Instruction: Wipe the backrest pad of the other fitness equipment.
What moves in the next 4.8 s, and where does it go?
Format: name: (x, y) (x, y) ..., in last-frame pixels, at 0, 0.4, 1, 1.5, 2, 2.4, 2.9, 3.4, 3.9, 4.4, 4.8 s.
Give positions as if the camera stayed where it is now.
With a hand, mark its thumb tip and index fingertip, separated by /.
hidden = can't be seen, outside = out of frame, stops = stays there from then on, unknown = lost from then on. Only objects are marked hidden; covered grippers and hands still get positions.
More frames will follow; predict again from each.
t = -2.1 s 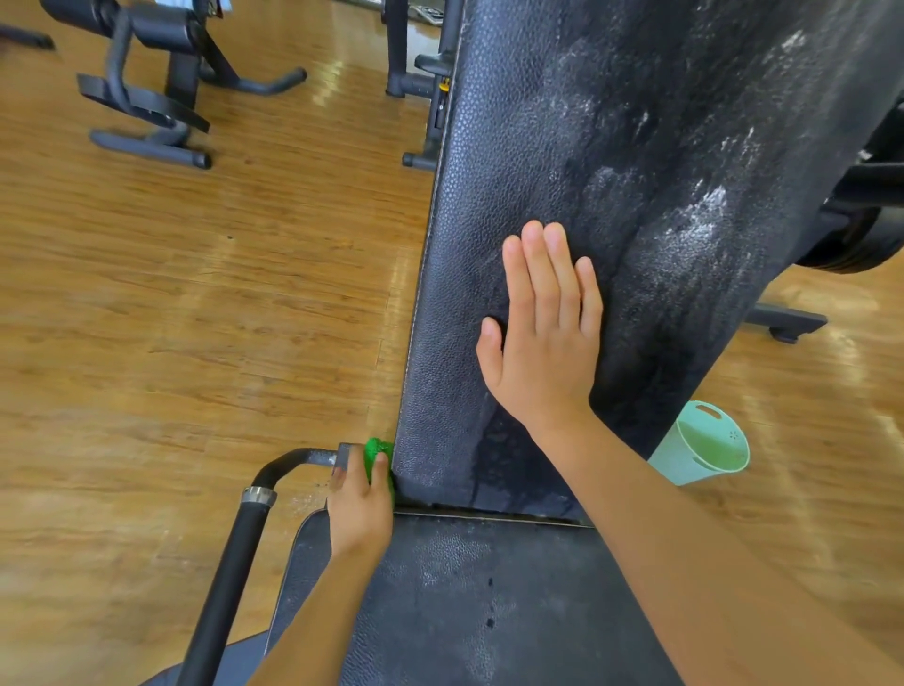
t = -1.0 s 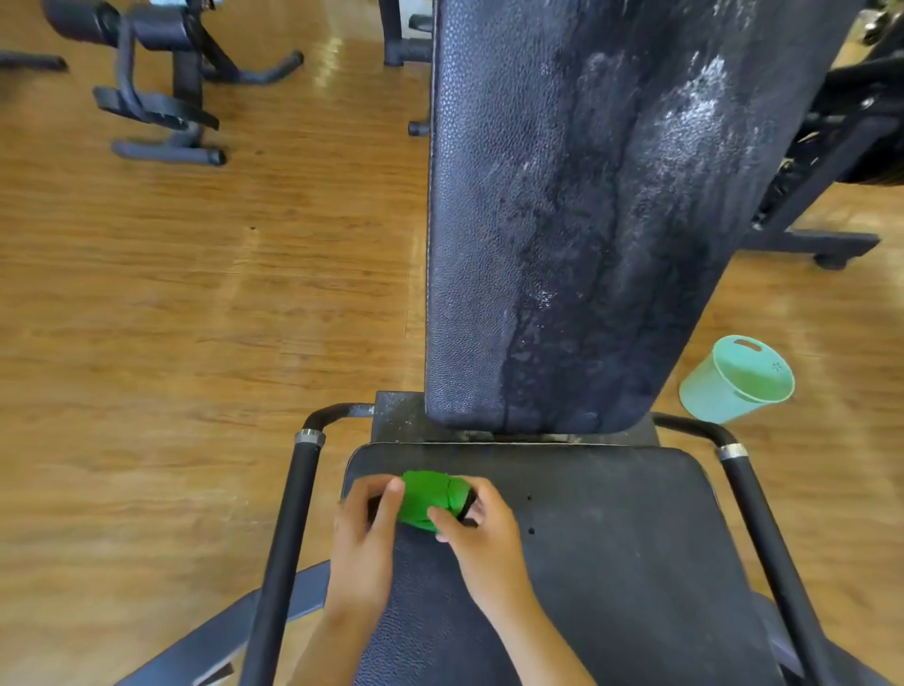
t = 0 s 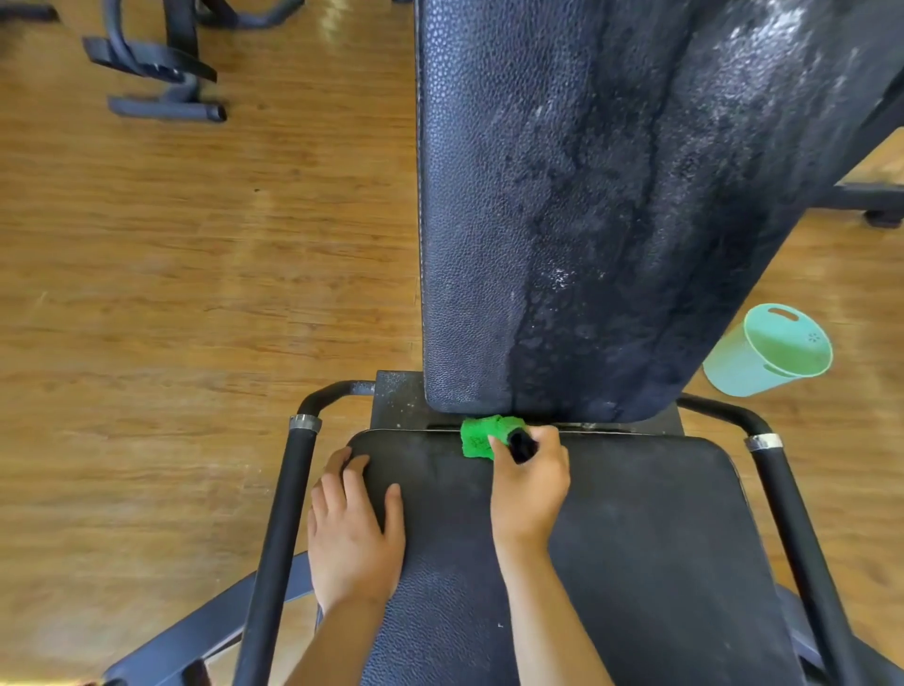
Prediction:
green cloth wrapped around a black brush: (497, 437) (588, 441) (672, 424) (552, 448) (637, 459) outside hidden hidden hidden hidden hidden
left hand: (392, 486)/(366, 464) (393, 487)/(365, 465) (389, 491)/(362, 466) (390, 491)/(361, 466) (423, 452)/(394, 411) (632, 187)/(577, 119) unknown
right hand: (495, 440)/(514, 438) (589, 442)/(610, 442) (655, 428)/(677, 428) (541, 469)/(563, 462) (622, 459)/(649, 439) outside unknown

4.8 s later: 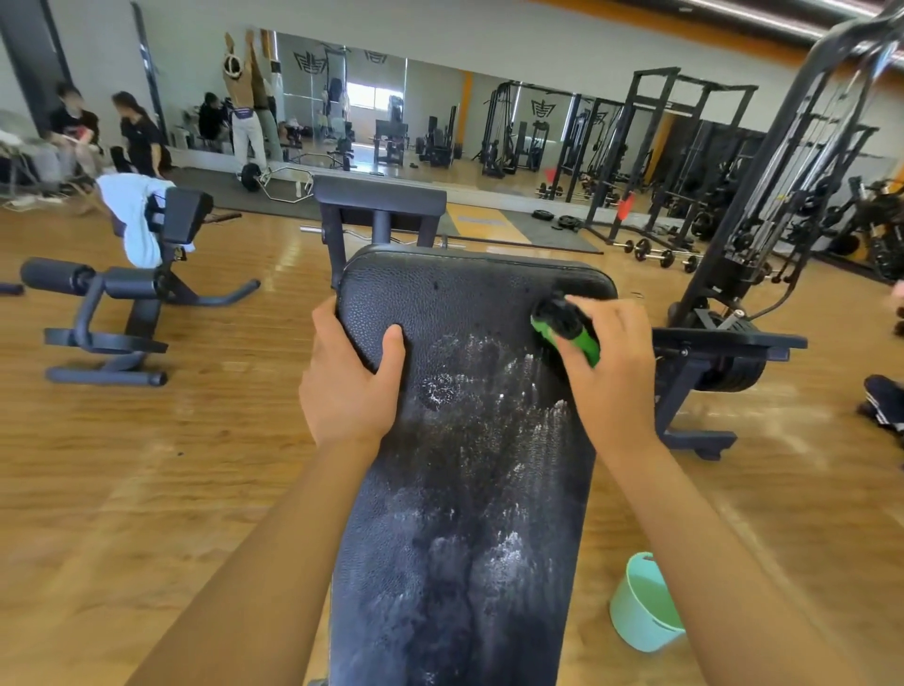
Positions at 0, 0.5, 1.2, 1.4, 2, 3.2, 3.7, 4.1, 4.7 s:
green cloth wrapped around a black brush: (566, 330) (543, 330) (518, 282) (499, 360) (476, 324) (439, 278) (401, 348) (381, 246) (373, 255)
left hand: (389, 324)/(340, 300) (387, 323)/(339, 301) (341, 362)/(357, 369) (341, 387)/(355, 400) (346, 388)/(342, 389) (344, 389)/(347, 404) (345, 392)/(345, 409) (344, 391)/(345, 400) (340, 452)/(347, 471)
right hand: (557, 332)/(569, 301) (537, 342)/(543, 303) (503, 287)/(521, 268) (493, 373)/(499, 338) (472, 342)/(480, 303) (419, 271)/(447, 263) (377, 346)/(399, 333) (360, 245)/(386, 236) (351, 260)/(375, 240)

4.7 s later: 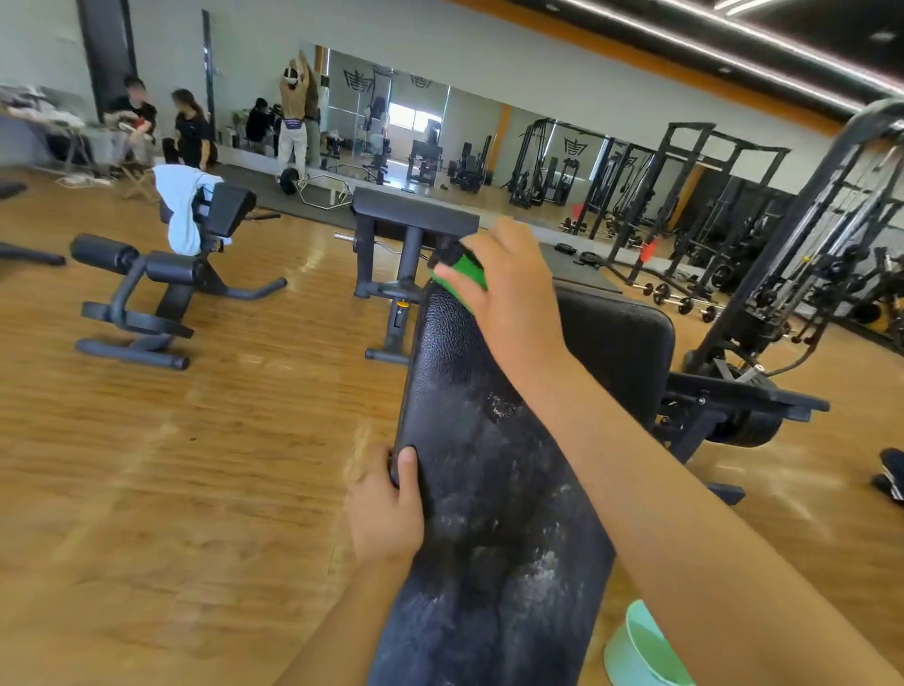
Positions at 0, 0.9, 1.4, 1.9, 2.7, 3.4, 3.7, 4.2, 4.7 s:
green cloth wrapped around a black brush: (459, 270) (469, 346) (506, 338) (493, 441) (560, 414) (622, 377) (565, 431) (575, 394) (633, 374)
right hand: (439, 272)/(462, 257) (458, 351)/(476, 330) (490, 329)/(512, 321) (480, 437)/(498, 426) (551, 402)/(566, 398) (605, 364)/(623, 355) (553, 423)/(566, 412) (565, 386)/(577, 375) (617, 365)/(630, 353)

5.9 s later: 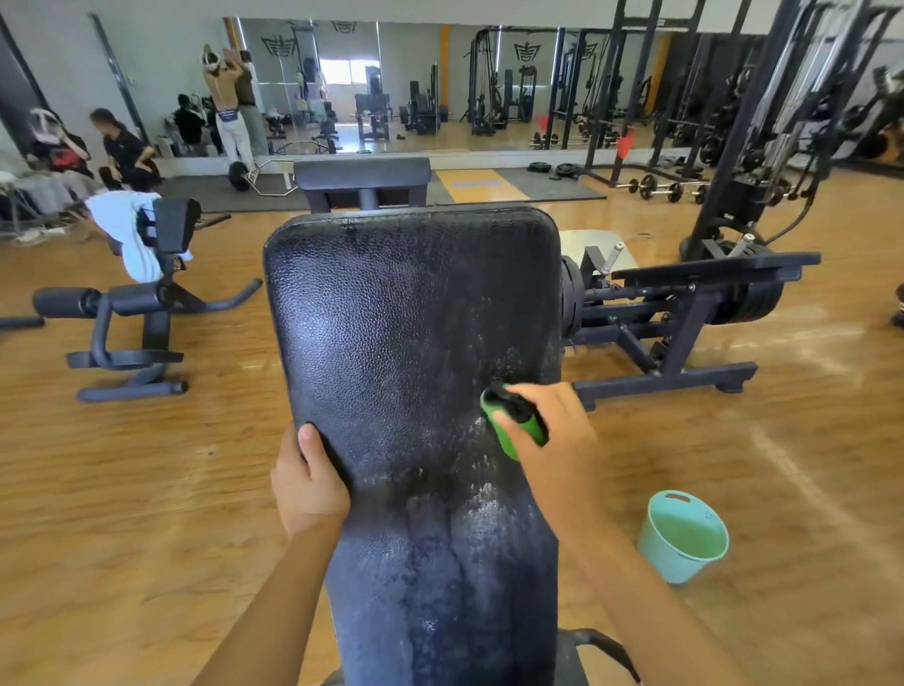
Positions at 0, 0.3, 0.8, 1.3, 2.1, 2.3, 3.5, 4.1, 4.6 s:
green cloth wrapped around a black brush: (513, 420) (555, 319) (544, 300) (516, 415) (531, 351) (538, 338) (571, 361) (544, 422) (492, 357)
left hand: (302, 429)/(321, 447) (302, 428)/(320, 445) (302, 428)/(318, 449) (301, 428)/(320, 447) (301, 429)/(321, 442) (300, 428)/(321, 446) (318, 423)/(316, 408) stops
right hand: (495, 409)/(505, 390) (540, 323)/(565, 300) (526, 304)/(557, 303) (508, 414)/(526, 422) (516, 354)/(539, 351) (523, 344)/(545, 342) (553, 354)/(564, 344) (525, 416)/(539, 405) (482, 347)/(501, 340)

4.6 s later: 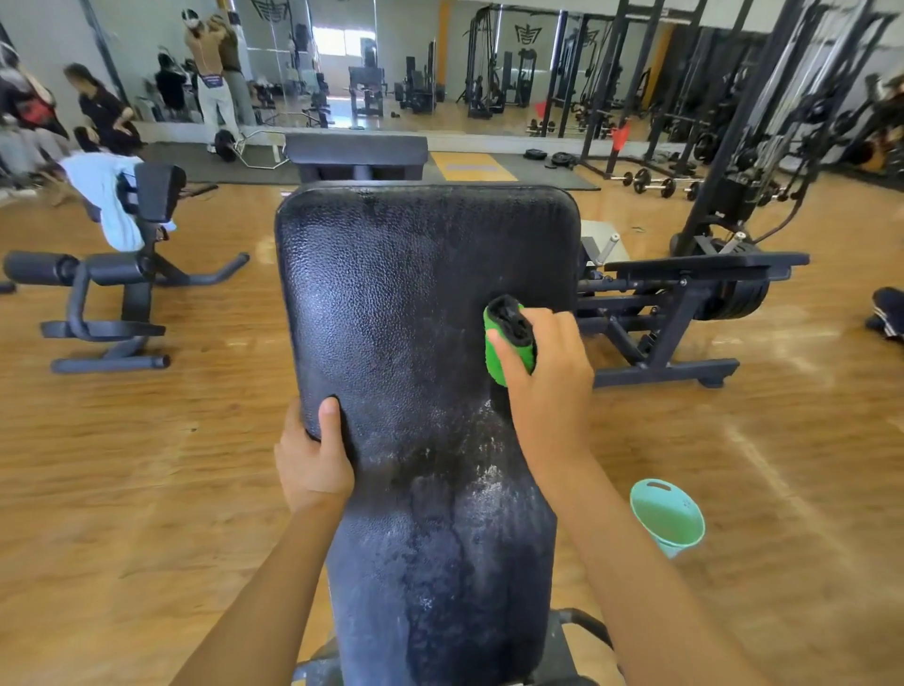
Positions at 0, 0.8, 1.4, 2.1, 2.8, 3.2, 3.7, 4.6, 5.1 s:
green cloth wrapped around a black brush: (507, 339) (416, 410) (389, 411) (483, 376) (468, 402) (418, 388) (337, 366) (303, 329) (311, 459)
left hand: (325, 400)/(321, 388) (322, 400)/(325, 394) (320, 401)/(327, 401) (322, 404)/(324, 391) (319, 401)/(327, 386) (324, 420)/(342, 436) (320, 435)/(342, 439) (313, 445)/(340, 452) (314, 452)/(342, 451)
right hand: (498, 329)/(515, 322) (402, 416)/(415, 391) (382, 414)/(387, 383) (476, 373)/(489, 356) (451, 400)/(467, 378) (405, 384)/(423, 363) (332, 370)/(332, 341) (280, 296)/(313, 281) (305, 430)/(323, 434)

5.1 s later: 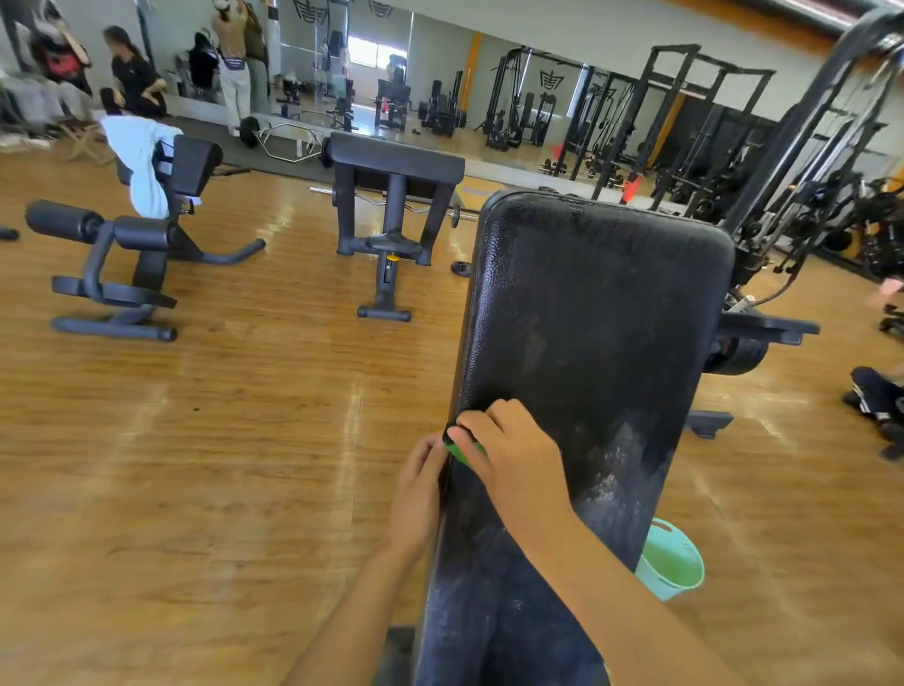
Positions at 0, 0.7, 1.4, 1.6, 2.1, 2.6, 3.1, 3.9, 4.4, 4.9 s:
green cloth wrapped around a black brush: (462, 444) (481, 486) (511, 473) (573, 365) (534, 400) (521, 446) (602, 390) (616, 434) (665, 388) (636, 480)
left hand: (444, 439)/(466, 442) (494, 372)/(474, 361) (509, 344)/(491, 347) (501, 343)/(485, 343) (491, 341)/(473, 339) (493, 343)/(474, 342) (488, 343)/(475, 333) (489, 344)/(472, 330) (485, 343)/(467, 324) (487, 343)/(468, 323)
right hand: (462, 415)/(472, 421) (470, 465)/(478, 460) (509, 447)/(514, 446) (574, 346)/(580, 349) (532, 370)/(537, 373) (514, 432)/(519, 426) (606, 369)/(610, 377) (619, 416)/(625, 420) (671, 371)/(675, 375) (636, 455)/(639, 459)

